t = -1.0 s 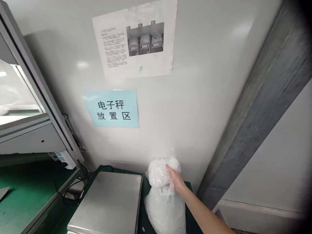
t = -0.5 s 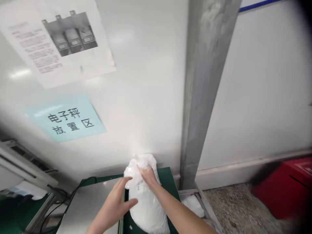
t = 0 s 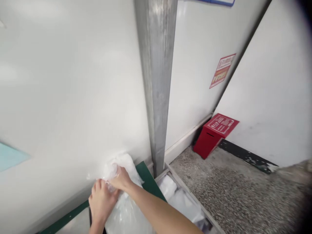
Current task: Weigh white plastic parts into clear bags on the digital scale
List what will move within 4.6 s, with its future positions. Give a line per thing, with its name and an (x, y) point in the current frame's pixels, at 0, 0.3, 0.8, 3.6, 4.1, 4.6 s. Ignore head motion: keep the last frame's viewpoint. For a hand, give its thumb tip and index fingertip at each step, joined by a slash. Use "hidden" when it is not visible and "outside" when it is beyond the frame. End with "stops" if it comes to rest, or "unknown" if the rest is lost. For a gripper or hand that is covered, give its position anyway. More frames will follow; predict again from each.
small knotted bag of white parts: (110, 174) (108, 183) (95, 191) outside outside outside
left hand: (114, 187)/(107, 185) (118, 191)/(109, 198) (109, 194)/(105, 195) outside outside outside
right hand: (104, 177)/(107, 175) (115, 196)/(118, 166) (189, 224)/(184, 209) unknown

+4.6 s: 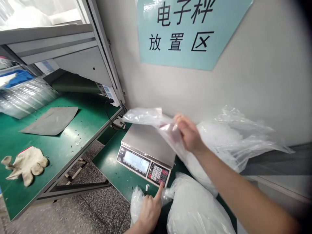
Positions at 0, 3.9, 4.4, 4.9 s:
small knotted bag of white parts: (139, 201) (48, 134) stops
empty clear plastic bag: (167, 132) hidden hidden (157, 135)

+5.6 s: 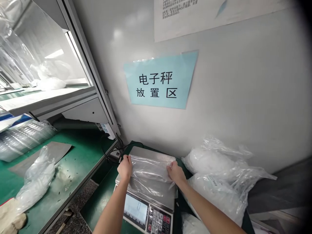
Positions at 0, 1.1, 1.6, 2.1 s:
large open bag of white parts: (195, 226) (195, 226) (195, 226) outside
left hand: (130, 157)/(128, 159) outside outside outside

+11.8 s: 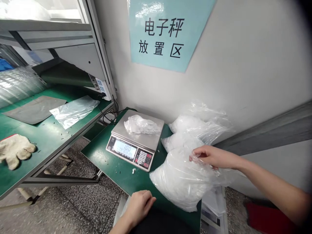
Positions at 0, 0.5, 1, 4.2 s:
handful of small white plastic parts: (194, 158) (228, 171) (167, 179) hidden
left hand: (153, 198)/(149, 205) (161, 179)/(165, 182) (158, 168)/(172, 173) (139, 161)/(141, 159)
right hand: (193, 161)/(194, 165) (211, 155)/(205, 155) (172, 170)/(169, 169) (143, 137)/(143, 137)

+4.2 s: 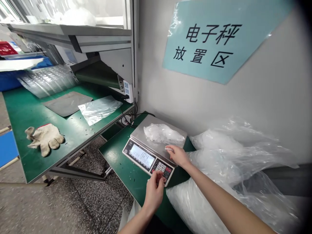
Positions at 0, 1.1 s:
left hand: (162, 177)/(164, 175) (162, 172)/(163, 163)

